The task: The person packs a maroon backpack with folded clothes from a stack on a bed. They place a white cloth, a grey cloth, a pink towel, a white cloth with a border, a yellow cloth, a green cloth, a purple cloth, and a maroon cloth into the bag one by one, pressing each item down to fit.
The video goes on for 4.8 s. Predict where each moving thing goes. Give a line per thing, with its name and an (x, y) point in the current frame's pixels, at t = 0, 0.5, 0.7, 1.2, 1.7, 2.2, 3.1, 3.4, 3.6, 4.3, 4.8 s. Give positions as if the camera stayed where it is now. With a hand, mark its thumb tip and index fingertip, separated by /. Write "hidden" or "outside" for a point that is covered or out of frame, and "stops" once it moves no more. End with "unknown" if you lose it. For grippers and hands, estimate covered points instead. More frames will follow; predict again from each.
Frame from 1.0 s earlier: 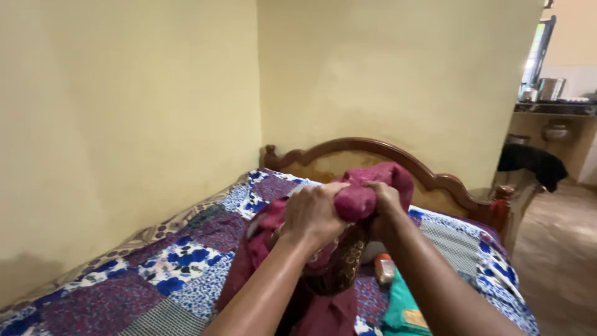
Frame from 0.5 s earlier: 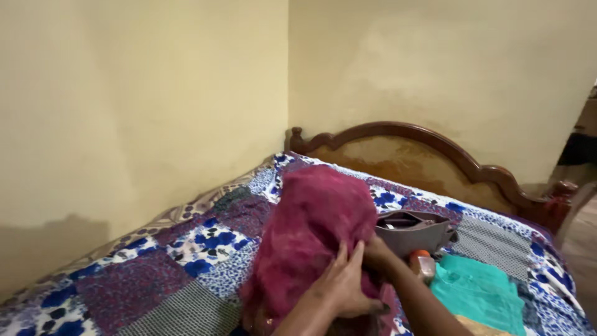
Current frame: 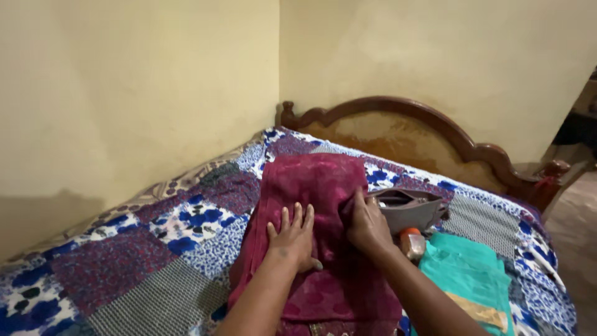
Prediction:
maroon embroidered cloth: (317, 238) (314, 242) (313, 240) (313, 238) (319, 241) (323, 234) (336, 233) (338, 238) (335, 239) (325, 235) (321, 241)
maroon backpack: (243, 271) (243, 271) (243, 271) (243, 271) (252, 278) (260, 229) (270, 231) (268, 236) (265, 236) (265, 233) (269, 251)
left hand: (320, 267)/(308, 204) (311, 260)/(306, 205) (315, 250)/(307, 202) (316, 253)/(310, 201) (262, 225)/(253, 212) (288, 237)/(299, 228) (290, 234)/(282, 221) (289, 229)/(287, 231) (281, 214)/(280, 218) (268, 197)/(263, 198) (275, 175)/(276, 179)
right hand: (353, 223)/(353, 190) (315, 259)/(314, 207) (313, 247)/(314, 202) (312, 250)/(316, 201) (319, 236)/(324, 203) (295, 248)/(331, 195) (301, 242)/(342, 202) (308, 240)/(342, 202) (304, 244)/(336, 199) (275, 239)/(292, 212) (285, 210)/(283, 196)

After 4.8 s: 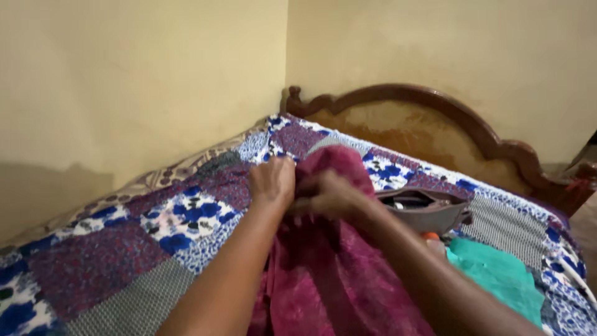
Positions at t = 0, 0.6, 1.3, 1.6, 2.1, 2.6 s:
maroon embroidered cloth: (331, 252) (315, 263) (321, 265) (316, 268) (311, 260) (311, 265)
maroon backpack: (271, 261) (265, 274) (251, 252) (239, 254) (233, 247) (233, 252)
left hand: (280, 172)/(282, 177) (300, 179)/(300, 180) (359, 229)/(327, 189) (348, 250)/(321, 198) (335, 260)/(311, 199) (338, 258)/(315, 197)
right hand: (290, 216)/(288, 197) (292, 215)/(296, 199) (342, 206)/(335, 198) (359, 218)/(359, 217) (352, 227)/(350, 212) (351, 217)/(351, 206)

